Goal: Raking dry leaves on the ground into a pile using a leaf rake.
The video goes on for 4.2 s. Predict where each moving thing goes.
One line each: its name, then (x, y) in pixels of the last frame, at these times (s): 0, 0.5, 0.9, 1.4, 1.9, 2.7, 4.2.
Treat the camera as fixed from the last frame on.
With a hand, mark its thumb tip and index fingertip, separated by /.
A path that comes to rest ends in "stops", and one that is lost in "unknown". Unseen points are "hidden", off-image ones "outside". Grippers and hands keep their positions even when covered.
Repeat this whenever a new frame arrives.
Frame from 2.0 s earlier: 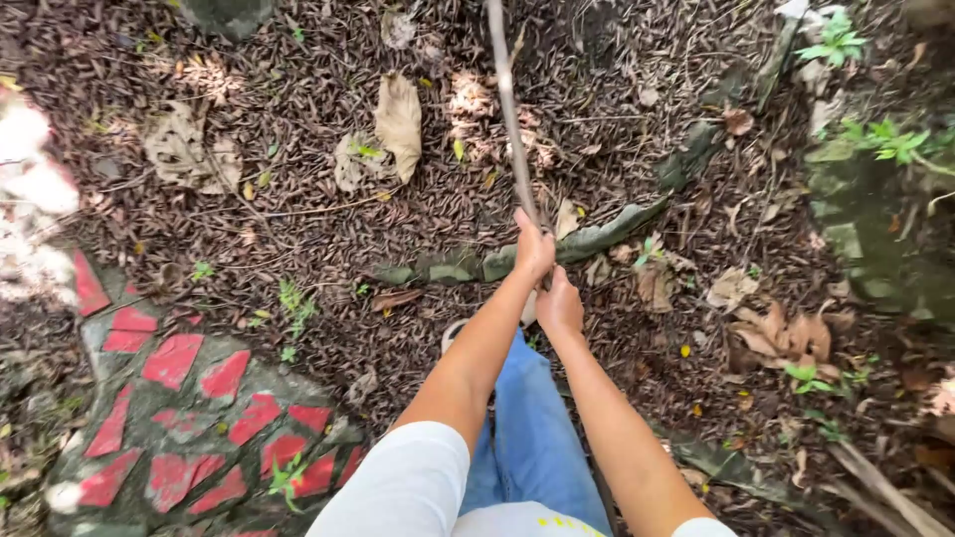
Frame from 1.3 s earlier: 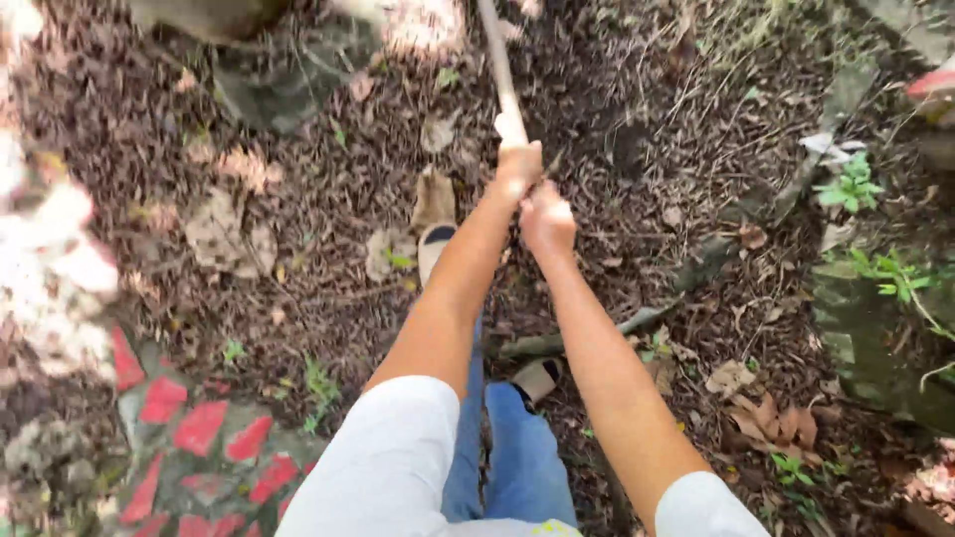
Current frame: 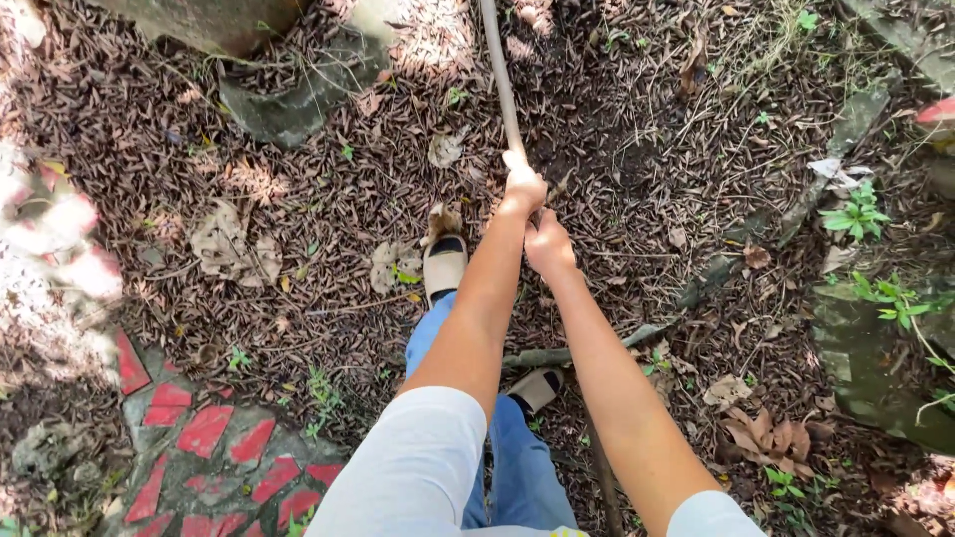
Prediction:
leaf rake with wooden handle and green head: (506, 104) (520, 201) (551, 268) (539, 236) (499, 66) (508, 145) (533, 168)
left hand: (516, 169)/(523, 178) (547, 287)/(519, 267) (578, 376)/(549, 357) (573, 333)/(542, 316) (502, 112)/(490, 111) (530, 203)/(512, 194) (561, 284)/(556, 260)
right hand: (528, 226)/(536, 221) (541, 343)/(556, 326) (581, 434)/(593, 415) (563, 391)/(573, 365) (516, 186)/(523, 169) (518, 266)/(532, 265) (552, 298)/(563, 290)

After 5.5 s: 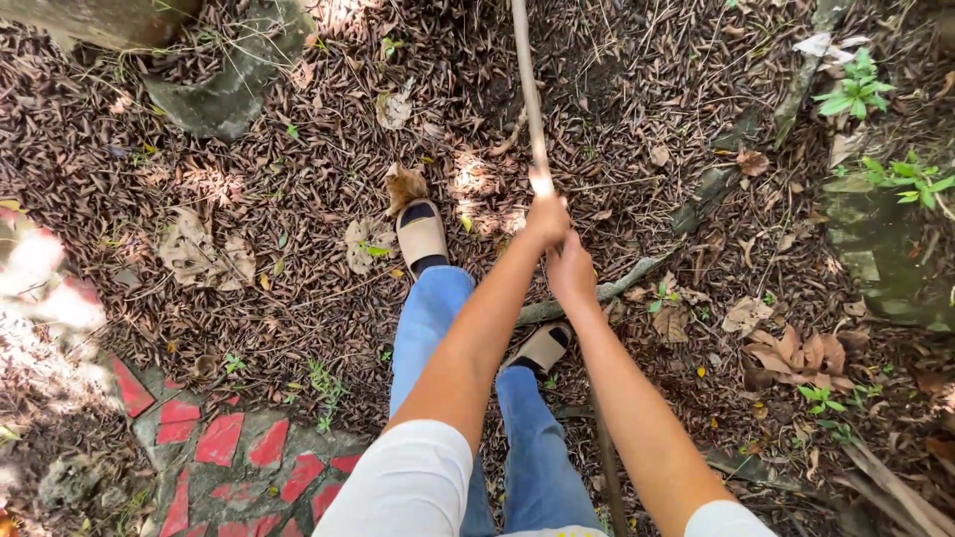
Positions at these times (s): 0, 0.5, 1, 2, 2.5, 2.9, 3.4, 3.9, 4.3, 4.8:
leaf rake with wooden handle and green head: (534, 127) (577, 176) (501, 152) (454, 163) (446, 191) (453, 161) (461, 181) (510, 233) (544, 192) (588, 203)
pile of dry brown leaves: hidden (516, 40) (469, 130) (469, 130) (469, 130) (469, 130) (469, 130) (438, 114) (481, 103) (481, 103)
left hand: (558, 212)/(551, 207) (619, 329)/(580, 284) (546, 234)/(510, 202) (495, 219)/(456, 189) (500, 255)/(467, 230) (494, 209)/(461, 188) (501, 251)/(468, 224) (583, 362)/(550, 334) (589, 270)/(561, 260) (612, 272)/(586, 261)
right hand: (553, 244)/(566, 231) (598, 362)/(616, 343) (546, 278)/(557, 266) (504, 268)/(512, 256) (501, 303)/(513, 292) (490, 275)/(503, 266) (504, 288)/(512, 275) (594, 413)/(598, 402) (602, 341)/(605, 342) (616, 345)/(624, 333)

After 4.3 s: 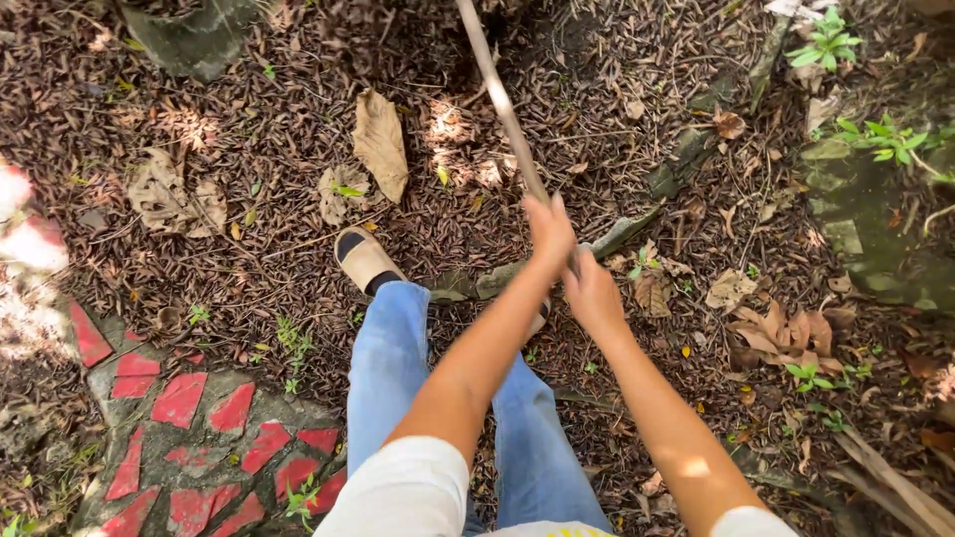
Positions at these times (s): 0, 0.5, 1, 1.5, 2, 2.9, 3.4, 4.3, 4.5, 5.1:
leaf rake with wooden handle and green head: (509, 119) (555, 142) (600, 123) (603, 92) (608, 164) (575, 171) (597, 137) (588, 182) (589, 144) (594, 206)
pile of dry brown leaves: (418, 37) (418, 37) (418, 37) (418, 37) (507, 31) (514, 45) (514, 83) (514, 83) (514, 83) (532, 76)
left hand: (555, 202)/(530, 199) (581, 215)/(558, 211) (625, 200)/(594, 181) (608, 118)/(626, 153) (643, 274)/(615, 263) (600, 284)/(583, 280) (614, 214)/(587, 176) (621, 286)/(592, 255) (604, 219)/(574, 181) (628, 344)/(599, 307)
right hand: (567, 270)/(571, 273) (583, 280)/(592, 271) (602, 260)/(603, 264) (603, 192)/(605, 187) (636, 356)/(640, 366) (609, 367)/(617, 371) (596, 272)/(604, 275) (602, 340)/(607, 347) (592, 267)/(601, 270) (609, 395)/(615, 402)

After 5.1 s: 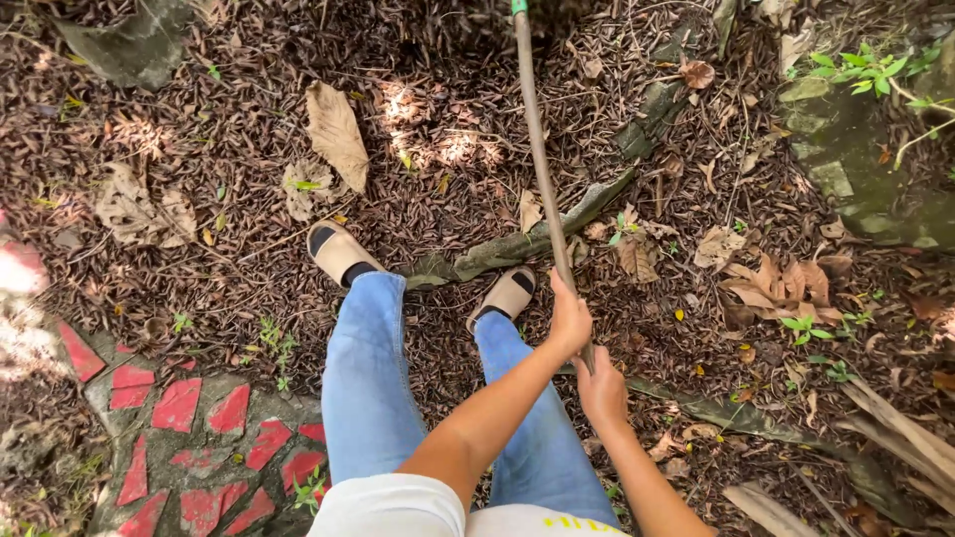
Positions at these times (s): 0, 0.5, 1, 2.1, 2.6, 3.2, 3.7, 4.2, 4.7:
leaf rake with wooden handle and green head: (540, 164) (461, 130) (451, 167) (421, 228) (498, 174) (633, 64) (648, 48) (646, 96) (658, 59)
pile of dry brown leaves: (440, 30) (437, 68) (437, 68) (344, 126) (435, 31) stops
left hand: (580, 301)/(551, 266) (511, 210)/(473, 182) (511, 263)/(482, 242) (509, 333)/(487, 319) (547, 300)/(529, 278) (640, 181)/(618, 166) (647, 118)/(621, 108) (646, 201)/(626, 190) (653, 121)/(639, 110)
right hand: (577, 356)/(584, 363) (514, 258)/(526, 263) (520, 317)/(532, 319) (514, 403)/(530, 401) (550, 367)/(560, 373) (642, 234)/(640, 248) (661, 158)/(660, 175) (650, 257)/(648, 267) (657, 174)/(656, 193)

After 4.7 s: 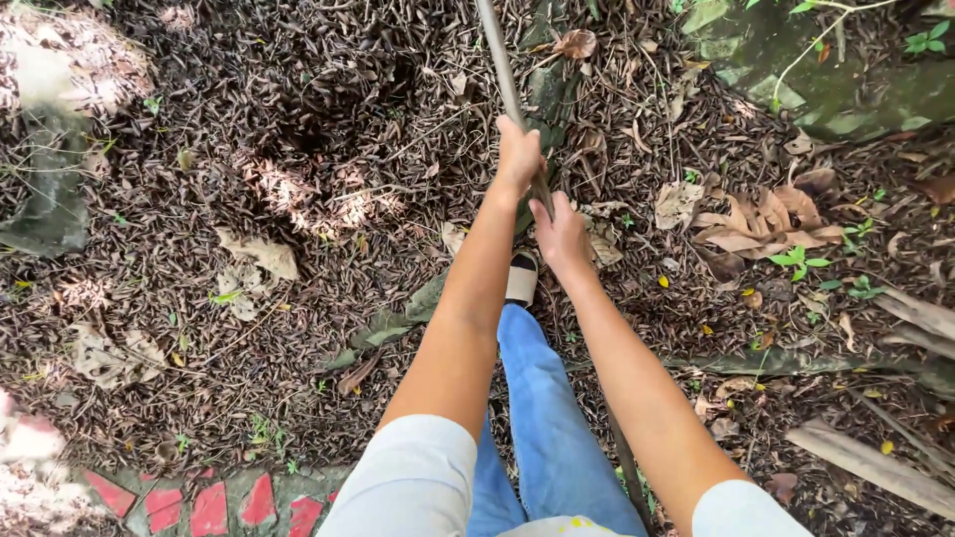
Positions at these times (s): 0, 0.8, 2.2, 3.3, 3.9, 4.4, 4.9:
leaf rake with wooden handle and green head: (504, 78) (510, 195) (488, 207) (411, 269) (477, 329) (347, 297) (382, 333)
pile of dry brown leaves: (321, 97) (339, 92) (339, 116) (321, 217) (351, 266) (338, 266) (280, 280)
left hand: (533, 133)/(518, 124) (559, 324)/(539, 311) (541, 303)/(525, 291) (457, 300)/(438, 284) (557, 456)/(534, 431) (385, 305)/(377, 296) (475, 429)/(452, 406)
right hand: (540, 201)/(547, 219) (565, 395)/(572, 404) (552, 366)/(561, 376) (462, 376)/(476, 384) (575, 515)/(580, 517) (401, 378)/(412, 382) (486, 495)/(497, 477)

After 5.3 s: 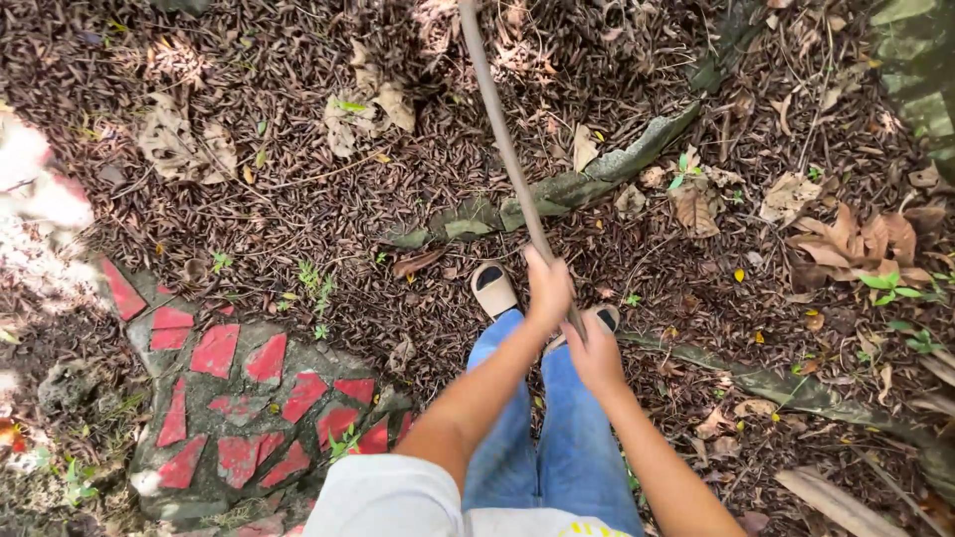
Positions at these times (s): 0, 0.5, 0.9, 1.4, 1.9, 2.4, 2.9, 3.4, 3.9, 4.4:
leaf rake with wooden handle and green head: (506, 149) (443, 114) (487, 180) (631, 149) (715, 116) (726, 181) (754, 79) (771, 156) (754, 88) outside
pile of dry brown leaves: (455, 45) (455, 45) (423, 64) (482, 48) (482, 48) (571, 35) (482, 45) stops
left hand: (557, 266)/(537, 246) (483, 168)/(461, 159) (583, 316)/(557, 302) (652, 262)/(639, 240) (704, 177)/(689, 160) (753, 368)/(745, 357) (734, 125)/(714, 109) (788, 267)/(747, 248) (774, 193)/(751, 178) outside
right hand: (567, 323)/(572, 331) (498, 221)/(510, 232) (601, 374)/(611, 376) (654, 318)/(652, 323) (715, 230)/(715, 247) (751, 433)/(744, 429) (774, 173)/(772, 189) (788, 326)/(781, 335) (776, 260)/(772, 264) (739, 22)/(745, 40)

